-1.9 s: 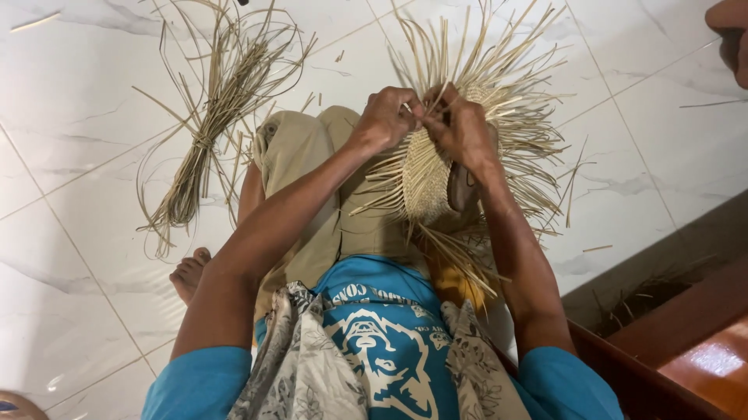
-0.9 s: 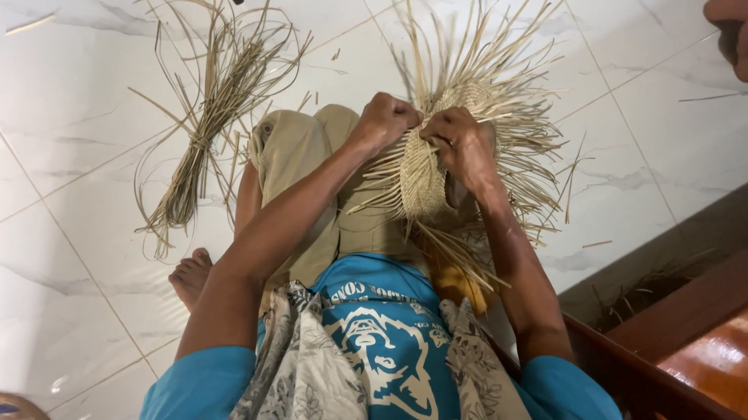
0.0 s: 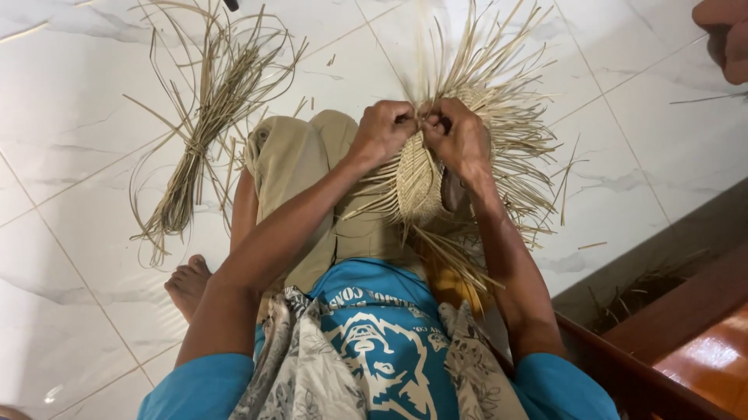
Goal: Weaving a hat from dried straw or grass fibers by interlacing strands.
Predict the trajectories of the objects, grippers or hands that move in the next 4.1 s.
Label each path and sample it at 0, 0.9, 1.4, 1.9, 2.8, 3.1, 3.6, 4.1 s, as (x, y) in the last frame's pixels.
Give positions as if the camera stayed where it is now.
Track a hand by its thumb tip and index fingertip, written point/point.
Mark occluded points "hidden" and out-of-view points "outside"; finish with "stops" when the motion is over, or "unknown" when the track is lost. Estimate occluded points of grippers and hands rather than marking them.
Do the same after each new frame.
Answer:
left hand: (415, 125)/(418, 129) (419, 112)/(416, 111) (397, 118)/(405, 119) (413, 123)/(410, 120) (406, 119)/(409, 123) (410, 124)/(411, 128) (408, 125)/(409, 127) (411, 119)/(407, 126)
right hand: (425, 127)/(426, 116) (426, 113)/(421, 107) (415, 133)/(416, 139) (429, 117)/(430, 119) (421, 124)/(417, 125) (427, 106)/(427, 104) (438, 121)/(424, 127) (430, 114)/(426, 101)

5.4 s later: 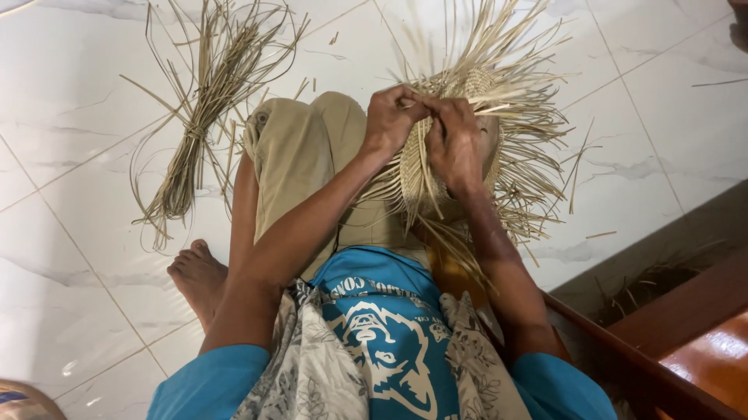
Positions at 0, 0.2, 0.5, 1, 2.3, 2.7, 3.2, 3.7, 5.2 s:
partly woven straw hat on a wooden form: (458, 140) (459, 140) (456, 142) (464, 143) (461, 121) (460, 133) (453, 141) (460, 132) (464, 147)
left hand: (436, 105)/(429, 102) (434, 110)/(428, 102) (427, 110)/(441, 80) (350, 38)/(356, 43) (384, 135)/(388, 120) (388, 120)/(392, 123) (362, 124)/(369, 122) (391, 128)/(393, 129) (398, 145)/(409, 151)
right hand: (439, 118)/(427, 104) (445, 116)/(437, 100) (438, 115)/(439, 103) (499, 116)/(497, 122) (480, 122)/(497, 100) (479, 139)/(495, 124) (440, 105)/(401, 114) (425, 131)/(413, 149) (408, 144)/(414, 135)

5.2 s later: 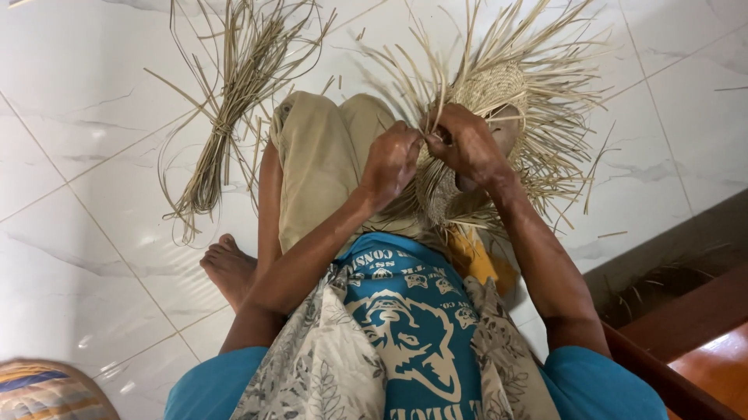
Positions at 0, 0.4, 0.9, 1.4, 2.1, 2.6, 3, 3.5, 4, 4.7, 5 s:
left hand: (412, 137)/(423, 144) (412, 143)/(423, 137) (416, 142)/(421, 136) (416, 135)/(420, 132) (422, 139)/(418, 141) (416, 134)/(420, 143) (420, 135)/(413, 136) (421, 130)/(418, 133) (427, 131)/(434, 128) (427, 129)/(434, 125) (430, 114)/(416, 130)
right hand: (421, 138)/(427, 129) (427, 146)/(425, 141) (430, 151)/(423, 150) (424, 133)/(429, 126) (432, 113)/(436, 102) (432, 148)/(432, 147) (440, 149)/(430, 143) (439, 144)/(425, 140) (424, 134)/(429, 123) (438, 126)/(439, 115) (429, 143)/(423, 134)

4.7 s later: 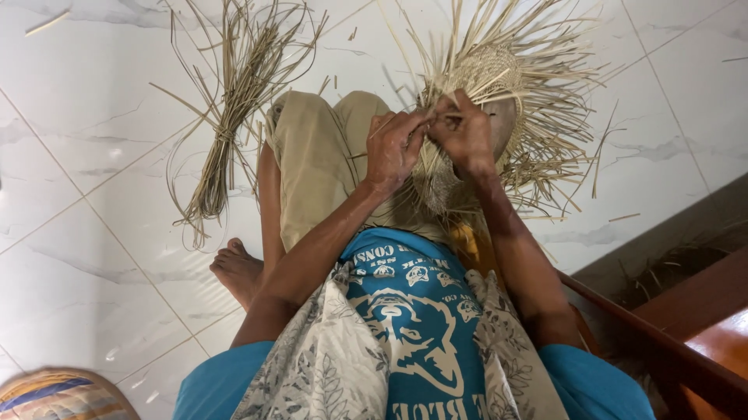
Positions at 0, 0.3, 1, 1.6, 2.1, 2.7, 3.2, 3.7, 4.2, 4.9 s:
left hand: (423, 123)/(430, 119) (426, 107)/(413, 125) (408, 126)/(414, 132) (417, 130)/(419, 131) (412, 134)/(419, 137) (414, 124)/(415, 127) (417, 123)/(421, 125) (419, 125)/(420, 126) (424, 118)/(425, 127) (427, 117)/(425, 113)
right hand: (435, 119)/(435, 109) (427, 137)/(420, 128) (422, 143)/(429, 137) (440, 120)/(449, 121) (424, 129)/(433, 126) (414, 110)/(420, 109) (433, 136)/(427, 131) (420, 121)/(428, 112) (440, 157)/(428, 150) (433, 124)/(436, 111)

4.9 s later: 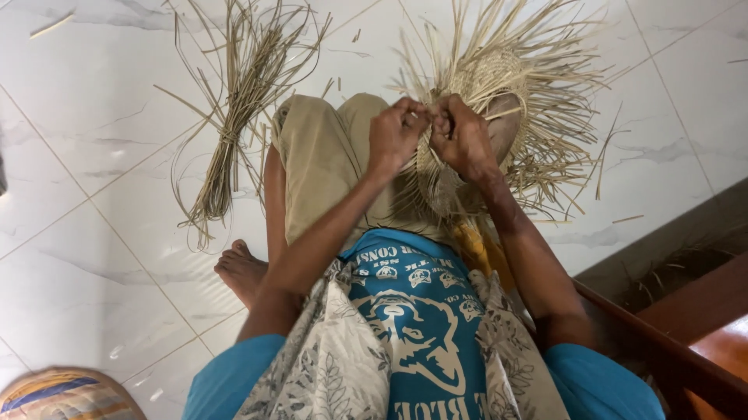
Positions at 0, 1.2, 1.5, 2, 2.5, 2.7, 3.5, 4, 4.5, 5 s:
left hand: (427, 120)/(425, 116) (414, 126)/(419, 129) (403, 127)/(418, 126) (411, 124)/(416, 126) (413, 125)/(417, 122) (414, 127)/(418, 121) (420, 125)/(417, 131) (421, 115)/(421, 122) (427, 113)/(429, 104) (409, 122)/(411, 119)
right hand: (434, 127)/(436, 114) (433, 117)/(443, 117) (428, 134)/(425, 128) (419, 133)/(418, 134) (422, 126)/(424, 124) (424, 120)/(422, 103) (440, 97)/(440, 96) (437, 144)/(432, 147) (430, 118)/(426, 111) (381, 148)/(375, 150)

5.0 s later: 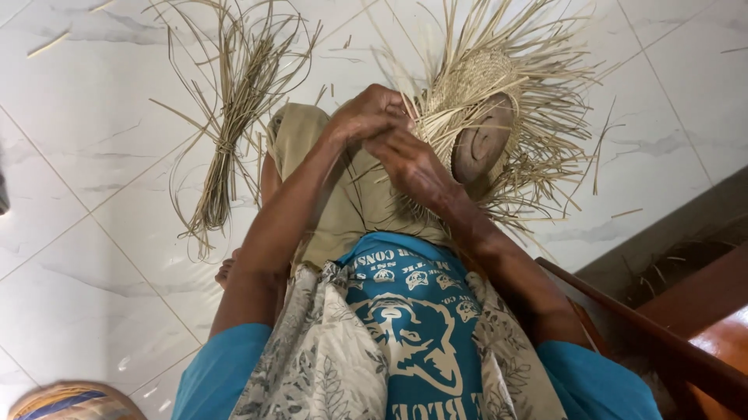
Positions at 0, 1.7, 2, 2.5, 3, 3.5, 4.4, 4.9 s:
left hand: (405, 125)/(407, 122) (407, 125)/(410, 129) (411, 125)/(415, 126) (408, 125)/(412, 128) (413, 124)/(413, 125) (411, 124)/(414, 122) (414, 124)/(415, 123) (420, 119)/(416, 117)
right hand: (377, 151)/(371, 153) (420, 132)/(428, 137) (433, 116)/(442, 115) (418, 122)/(415, 104) (421, 110)/(416, 111) (424, 136)/(425, 135) (423, 119)/(427, 117) (430, 119)/(418, 110)

